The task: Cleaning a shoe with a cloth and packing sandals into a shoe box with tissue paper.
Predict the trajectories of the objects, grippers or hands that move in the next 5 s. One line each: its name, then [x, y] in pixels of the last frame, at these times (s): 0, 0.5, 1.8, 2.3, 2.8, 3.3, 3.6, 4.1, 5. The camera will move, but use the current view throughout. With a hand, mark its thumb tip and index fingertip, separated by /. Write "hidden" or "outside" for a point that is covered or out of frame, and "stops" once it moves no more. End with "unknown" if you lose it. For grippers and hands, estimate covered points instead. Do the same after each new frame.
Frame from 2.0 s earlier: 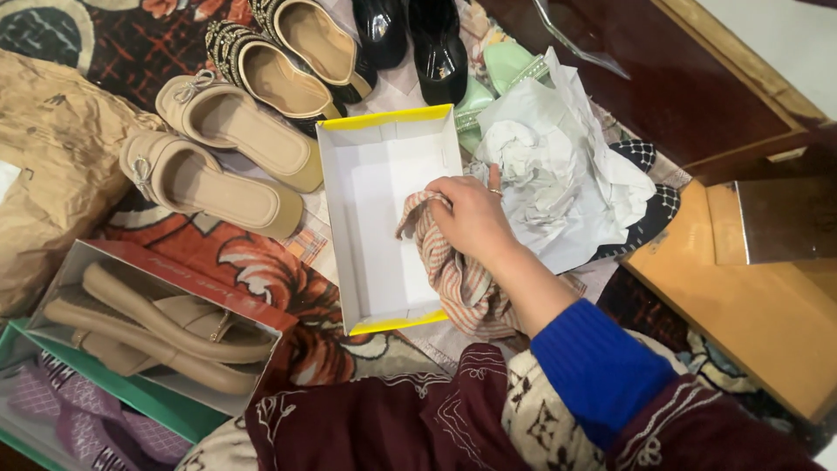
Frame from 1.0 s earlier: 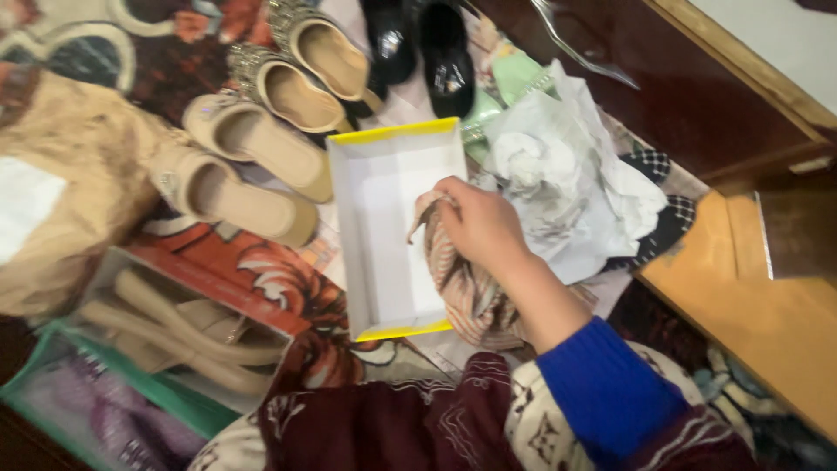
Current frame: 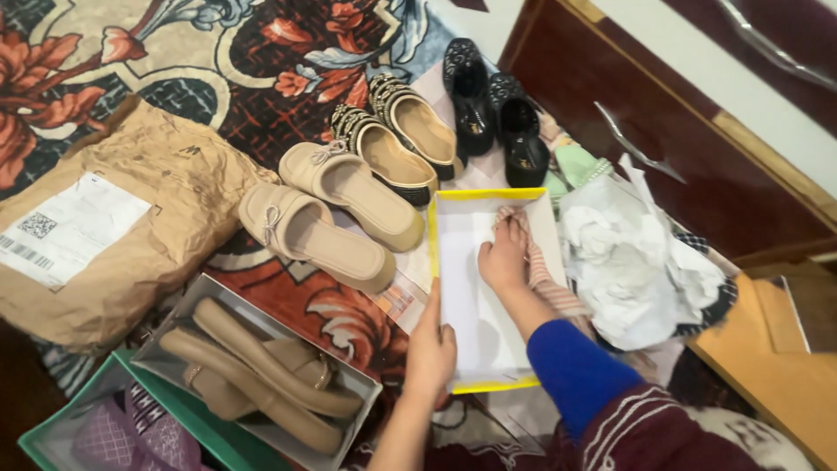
pink striped cloth: [544, 277] [539, 297] [530, 365] [554, 382] [556, 397] [618, 390] [667, 412] stops
yellow shoe box with white inside: [489, 290] [493, 284] [529, 279] [494, 242] [534, 262] [488, 275] [522, 312] [525, 320] [547, 388]
white tissue paper sheet: [630, 262] [630, 262] [630, 262] [630, 262] [630, 262] [630, 262] [630, 262] [742, 198] [795, 178]
left hand: [443, 330]/[435, 278] [445, 320]/[433, 277] [447, 310]/[443, 275] [434, 309]/[446, 282] [488, 336]/[514, 316] [422, 320]/[419, 279] [451, 347]/[435, 300] [464, 352]/[437, 310] [516, 349]/[510, 324]
right hand: [488, 244]/[503, 214] [439, 281]/[432, 280] [471, 307]/[474, 283] [507, 299]/[507, 299] [500, 357]/[503, 342] [642, 382]/[649, 378] [686, 271]/[732, 241] [812, 215]/[834, 208] outside

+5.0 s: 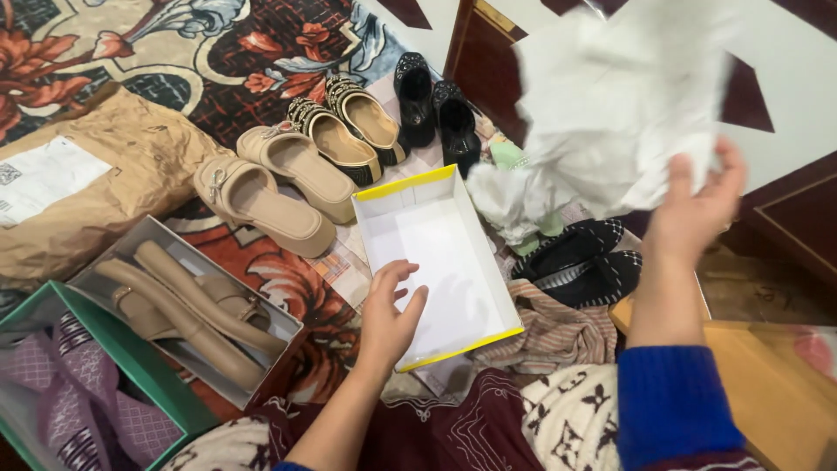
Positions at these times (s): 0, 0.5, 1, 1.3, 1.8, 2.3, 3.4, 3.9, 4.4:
white tissue paper sheet: [615, 118] [561, 180] [442, 167] [389, 191] [390, 198] [446, 210] [474, 272] [488, 269] [491, 299]
left hand: [421, 289]/[420, 270] [423, 289]/[500, 298] [307, 233]/[299, 217] [302, 244]/[270, 232] [286, 253]/[260, 253] [326, 266]/[301, 236] [409, 303]/[410, 288] [434, 326]/[429, 296] [428, 304]/[433, 295]
right hand: [681, 160]/[715, 142] [626, 217]/[596, 164] [520, 196]/[484, 174] [480, 225]/[513, 195] [512, 200]/[508, 199] [587, 203]/[579, 206] [492, 220]/[496, 212] [514, 204]/[512, 199] [514, 221]/[518, 217]

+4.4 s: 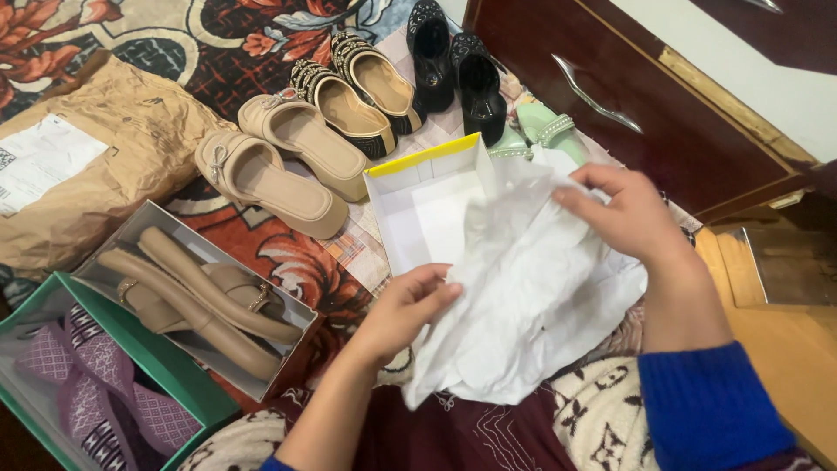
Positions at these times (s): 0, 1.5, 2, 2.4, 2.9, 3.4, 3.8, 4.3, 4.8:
white tissue paper sheet: [526, 285] [494, 236] [522, 229] [535, 229] [532, 226] [535, 227] [531, 226] [534, 225] [540, 224]
left hand: [456, 292]/[461, 281] [363, 249]/[362, 247] [468, 254]/[476, 250] [489, 239]/[458, 199] [490, 235]/[466, 209] [495, 227]/[466, 188] [465, 262]/[462, 256] [439, 279]/[434, 254] [489, 226]/[450, 189]
right hand: [557, 199]/[561, 193] [511, 322]/[498, 334] [474, 304]/[470, 289] [478, 323]/[465, 300] [477, 293]/[477, 281] [473, 330]/[483, 324] [476, 287]/[468, 282] [468, 321]/[471, 253] [465, 322]/[465, 260]

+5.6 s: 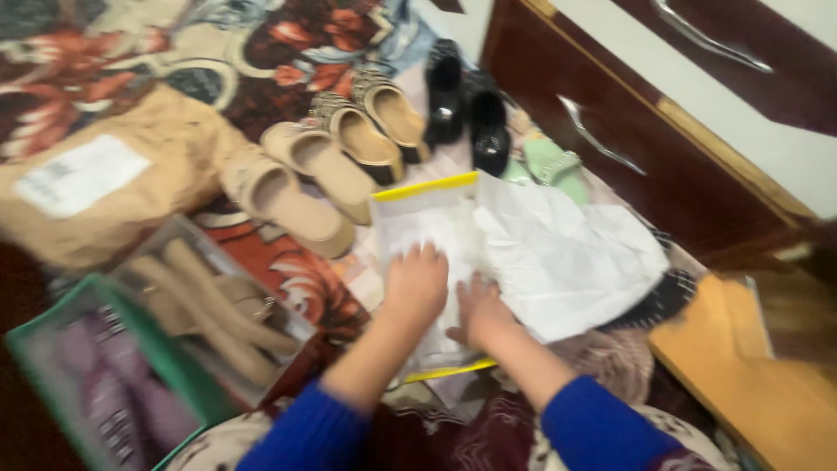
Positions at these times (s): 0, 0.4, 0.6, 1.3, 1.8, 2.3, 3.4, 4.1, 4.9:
white tissue paper sheet: [530, 255] [483, 270] stops
beige platform sandal with bow: [285, 203] [285, 203] [285, 203] [303, 202] [426, 284] [418, 275] [430, 278] [400, 282] [401, 278]
left hand: [439, 274]/[439, 263] [291, 258]/[284, 246] [302, 253]/[298, 243] [243, 250]/[264, 249] [404, 316]/[388, 281] [395, 321]/[383, 283] [397, 320]/[388, 283] [391, 321]/[387, 281] [399, 319]/[387, 280]
right hand: [445, 332]/[458, 285] [419, 303]/[421, 291] [328, 260]/[328, 222] [312, 268]/[344, 218] [424, 322]/[466, 296] [409, 315]/[462, 280] [438, 286]/[475, 265] [377, 280]/[435, 279] [390, 300]/[430, 291]

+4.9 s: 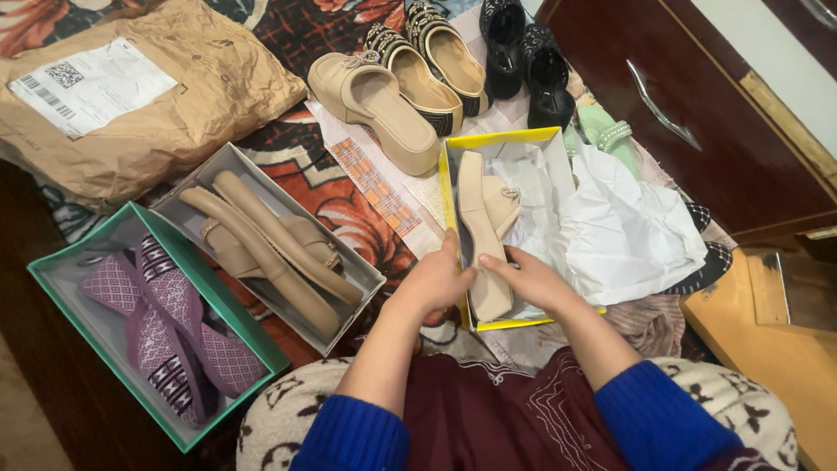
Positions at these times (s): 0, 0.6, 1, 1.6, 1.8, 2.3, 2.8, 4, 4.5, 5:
beige platform sandal with bow: [485, 233] [488, 274] [488, 274] [488, 274] [488, 274] [488, 274] [482, 212] stops
beige platform sandal with bow: [374, 111] [371, 108] [360, 101] [483, 102] [571, 142] [565, 244] [552, 220] [552, 230] stops
left hand: [475, 274]/[451, 235] [432, 215]/[409, 190] [409, 204]/[414, 188] [490, 243]/[438, 164] [470, 256]/[450, 164] [457, 258]/[474, 181] [504, 303]/[507, 234] [515, 279]/[504, 242] stops
right hand: [474, 254]/[495, 250] [393, 166]/[420, 111] [378, 150]/[411, 102] [503, 228]/[517, 174] [707, 178]/[697, 88] [619, 283]/[638, 181] [598, 269]/[578, 249] [590, 263]/[581, 258] [574, 291]/[597, 293] [579, 290]/[602, 298]

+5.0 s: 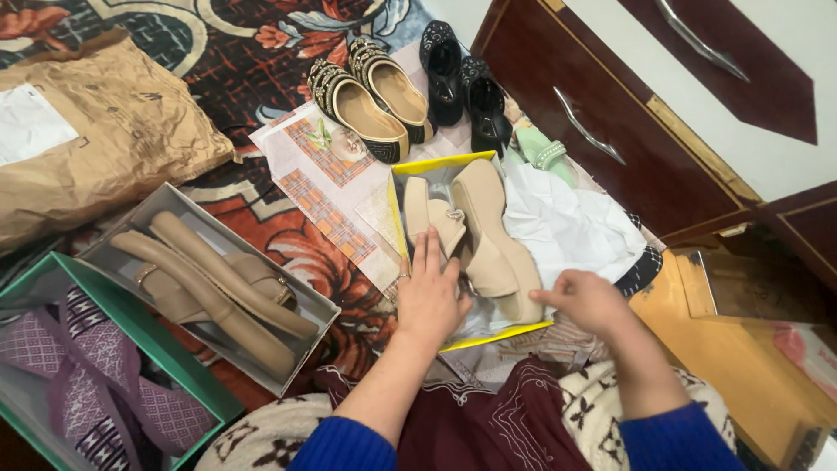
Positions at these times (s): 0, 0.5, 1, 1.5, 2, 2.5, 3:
white tissue paper sheet: [565, 233] [565, 233] [573, 226] [465, 233] [436, 235] [433, 227] [456, 229]
beige platform sandal with bow: [428, 233] [429, 237] [438, 256] hidden hidden hidden hidden
left hand: [466, 298]/[456, 261] [473, 312]/[485, 267] [422, 243]/[431, 232] [411, 228]/[384, 213] [376, 240]/[359, 213] [367, 218]/[352, 213] [444, 285]/[395, 236]
right hand: [529, 298]/[552, 304] [528, 271]/[543, 275] [610, 236]/[628, 235] [438, 363]/[424, 303] [444, 252]/[463, 211] [441, 257]/[447, 214] [449, 248]/[461, 211]

